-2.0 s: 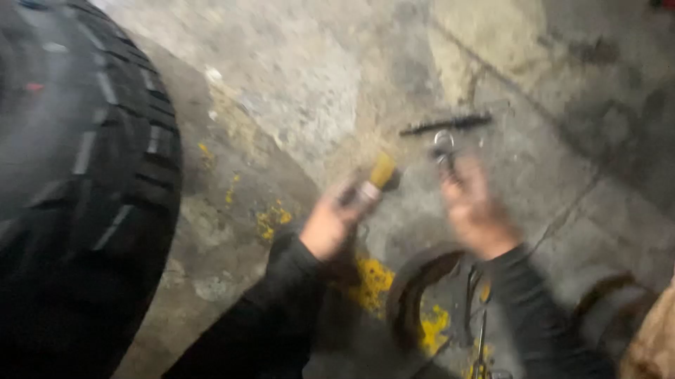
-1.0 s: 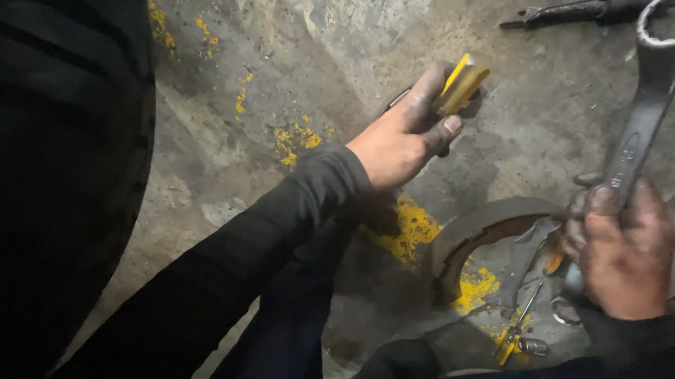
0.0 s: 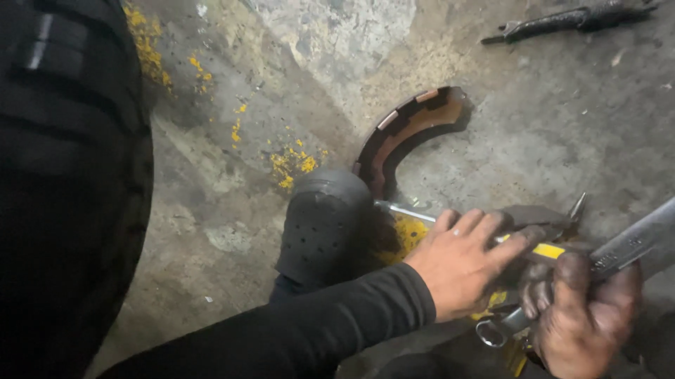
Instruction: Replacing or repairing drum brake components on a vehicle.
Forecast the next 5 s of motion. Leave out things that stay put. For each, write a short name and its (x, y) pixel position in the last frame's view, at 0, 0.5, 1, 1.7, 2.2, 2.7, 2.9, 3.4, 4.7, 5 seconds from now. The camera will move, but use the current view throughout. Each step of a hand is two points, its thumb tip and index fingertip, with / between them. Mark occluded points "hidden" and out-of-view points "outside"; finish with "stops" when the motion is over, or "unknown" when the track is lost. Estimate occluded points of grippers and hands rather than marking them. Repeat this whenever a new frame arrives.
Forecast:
large yellow-handled flathead screwdriver: (490, 238) (485, 225) (485, 222) (472, 218) (470, 198) (459, 202) (464, 196) (479, 237) (383, 108) (563, 258)
long silver box-end wrench: (622, 251) (611, 222) (606, 219) (591, 200) (601, 191) (608, 186) (609, 184) (641, 306) (543, 197) (575, 211)
left hand: (486, 292)/(533, 235) (485, 272)/(528, 218) (483, 263)/(516, 220) (480, 251)/(514, 205) (474, 231)/(503, 181) (462, 233)/(490, 184) (456, 232)/(485, 181) (480, 279)/(517, 232) (431, 127)/(395, 114) (549, 280)/(535, 206)
right hand: (568, 258)/(590, 240) (561, 228)/(576, 223) (556, 225)/(564, 230) (542, 212)/(557, 213) (651, 218)/(651, 213) unknown

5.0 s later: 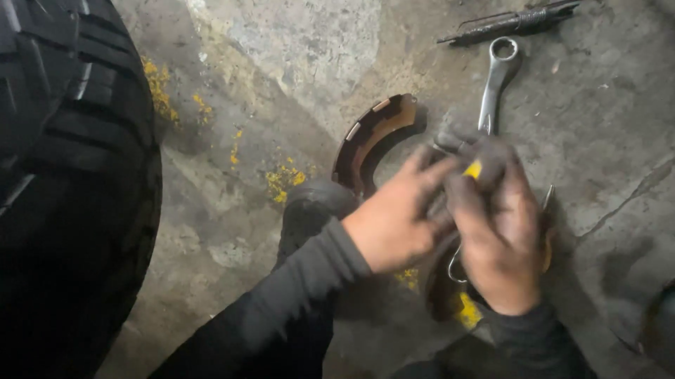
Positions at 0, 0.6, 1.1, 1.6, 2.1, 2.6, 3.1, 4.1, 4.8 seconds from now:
large yellow-handled flathead screwdriver: (464, 177) (531, 237) (456, 277) (447, 207) (444, 177) (512, 234) (504, 227) (471, 248) (466, 232)
rusty brake shoe with small silver lever: (364, 139) (330, 151) (344, 203) (379, 215) (408, 201) (435, 207) (435, 207) (430, 210) (423, 209)
left hand: (459, 197)/(451, 148) (314, 147)/(306, 119) (289, 195)/(286, 163) (343, 199)/(327, 193) (398, 206)/(388, 201) (429, 180)/(426, 178) (428, 174)/(427, 178) (432, 187)/(422, 182) (425, 185)/(423, 183)
right hand: (457, 175)/(456, 146) (569, 229)/(557, 221) (473, 293)/(464, 270) (447, 214)/(443, 192) (446, 188)/(450, 168) (516, 253)/(513, 234) (518, 253)/(516, 241) (466, 259)/(472, 232) (466, 254)/(465, 225)

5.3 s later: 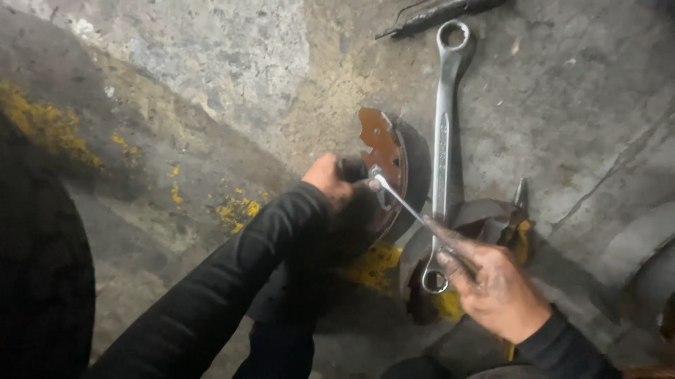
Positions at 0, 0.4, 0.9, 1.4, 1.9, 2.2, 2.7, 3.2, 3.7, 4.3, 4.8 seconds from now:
large yellow-handled flathead screwdriver: (432, 234) (430, 234) (431, 239) (427, 247) (421, 244) (438, 222) (474, 131) (456, 110) (430, 99) (400, 101) (396, 135)
rusty brake shoe with small silver lever: (384, 205) (390, 202) (388, 200) (386, 200) (381, 195) (381, 189) (385, 182) (387, 179) (384, 178) (381, 179) (415, 199)
left hand: (372, 186)/(372, 177) (379, 184)/(369, 170) (374, 178)/(359, 154) (373, 178)/(370, 161) (367, 176)/(370, 161) (365, 172)/(366, 158) (369, 169)/(359, 149) (369, 166)/(361, 154) (365, 163)/(360, 151) (366, 167)/(361, 152) (387, 203)/(369, 157)
right hand: (440, 261)/(432, 228) (441, 263)/(432, 228) (431, 263)/(428, 231) (426, 269)/(428, 241) (418, 263)/(419, 233) (445, 255)/(442, 229) (494, 148)/(501, 130) (473, 120)/(474, 89) (451, 102)/(444, 76) (417, 100)/(414, 70) (398, 125)/(407, 86)

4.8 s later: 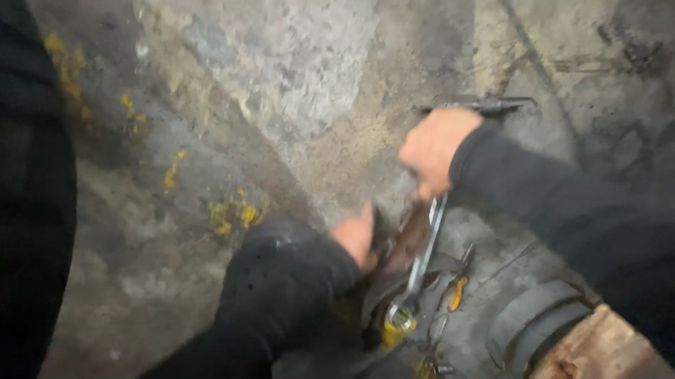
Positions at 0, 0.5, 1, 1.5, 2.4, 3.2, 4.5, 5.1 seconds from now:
large yellow-handled flathead screwdriver: (416, 202) (431, 223) (430, 259) (427, 286) (402, 291) (404, 284) (408, 268) (410, 263)
rusty brake shoe with small silver lever: (395, 253) (382, 272) (333, 226) (368, 194) (368, 172) (354, 166) (355, 175) (354, 175)
left hand: (370, 250)/(363, 203) (352, 285)/(356, 251) (324, 244)/(356, 214) (337, 205)/(376, 187) (354, 198)/(349, 151) (330, 206)/(324, 163) stops
right hand: (422, 196)/(435, 166) (441, 223)/(461, 198) (440, 260)/(459, 256) (442, 315)/(437, 294) (411, 306)/(403, 286) (412, 301)/(407, 280) (419, 284)/(408, 267) (423, 282)/(411, 263)

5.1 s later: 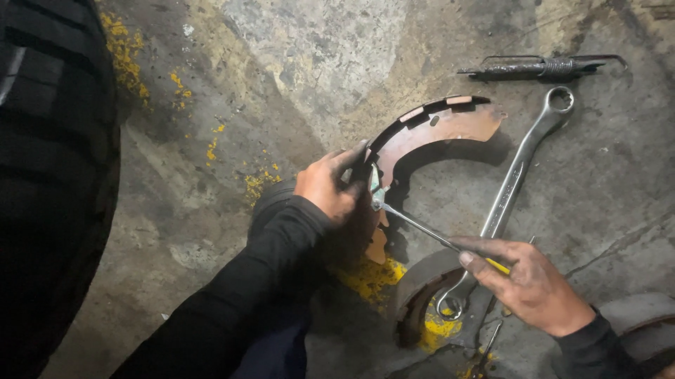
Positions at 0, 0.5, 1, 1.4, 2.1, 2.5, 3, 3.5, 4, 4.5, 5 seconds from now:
large yellow-handled flathead screwdriver: (451, 246) (450, 257) (445, 252) (441, 259) (426, 259) (420, 257) (426, 252) (422, 254) (389, 280) (383, 291) (363, 284)
rusty brake shoe with small silver lever: (389, 151) (387, 152) (391, 155) (396, 172) (389, 183) (390, 181) (385, 182) (388, 182) (397, 181) (390, 171) (406, 178)
left hand: (362, 183)/(364, 141) (362, 180)/(362, 142) (361, 182)/(363, 144) (367, 213)/(375, 159) (352, 214)/(380, 159) (350, 210)/(381, 158) (348, 208)/(380, 158) (350, 211)/(380, 157) (372, 202)/(377, 165) (364, 206)/(347, 183) (366, 220)/(399, 200)
right hand: (465, 266)/(454, 248) (456, 273)/(448, 246) (450, 268)/(440, 254) (446, 272)/(440, 254) (432, 282)/(426, 250) (436, 290)/(428, 252) (443, 278)/(430, 247) (430, 278)/(425, 268) (388, 303)/(387, 280) (383, 313)/(389, 289) (364, 311)/(367, 295)

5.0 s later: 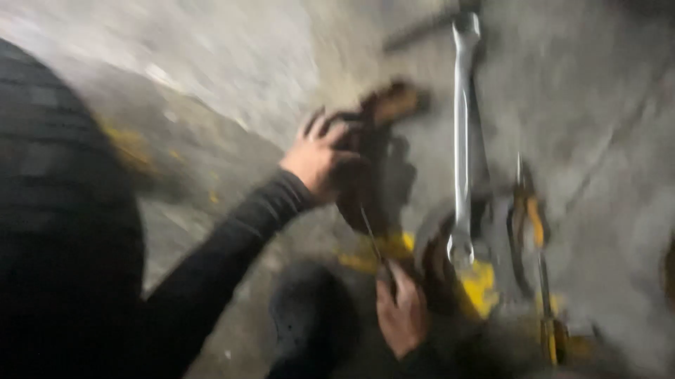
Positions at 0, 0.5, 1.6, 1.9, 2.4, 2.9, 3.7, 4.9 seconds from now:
large yellow-handled flathead screwdriver: (378, 255) (379, 246) (367, 243) (367, 241) (365, 238) (369, 231) (375, 243) (355, 189)
rusty brake shoe with small silver lever: (359, 137) (359, 126) (360, 125) (361, 125) (363, 121) (354, 119) (360, 125) (312, 144)
left hand: (344, 187)/(362, 158) (355, 192)/(364, 181) (352, 187)/(366, 175) (351, 187)/(367, 171) (349, 182)/(368, 171) (339, 178)/(355, 162) (347, 188)/(358, 173) (276, 180)/(264, 154)
right hand: (384, 277)/(389, 268) (382, 262)/(389, 256) (373, 255)/(357, 266) (367, 256)/(367, 258) (365, 259)/(373, 249) (369, 257)/(381, 241) (375, 253)/(381, 248) (348, 193)/(370, 192)

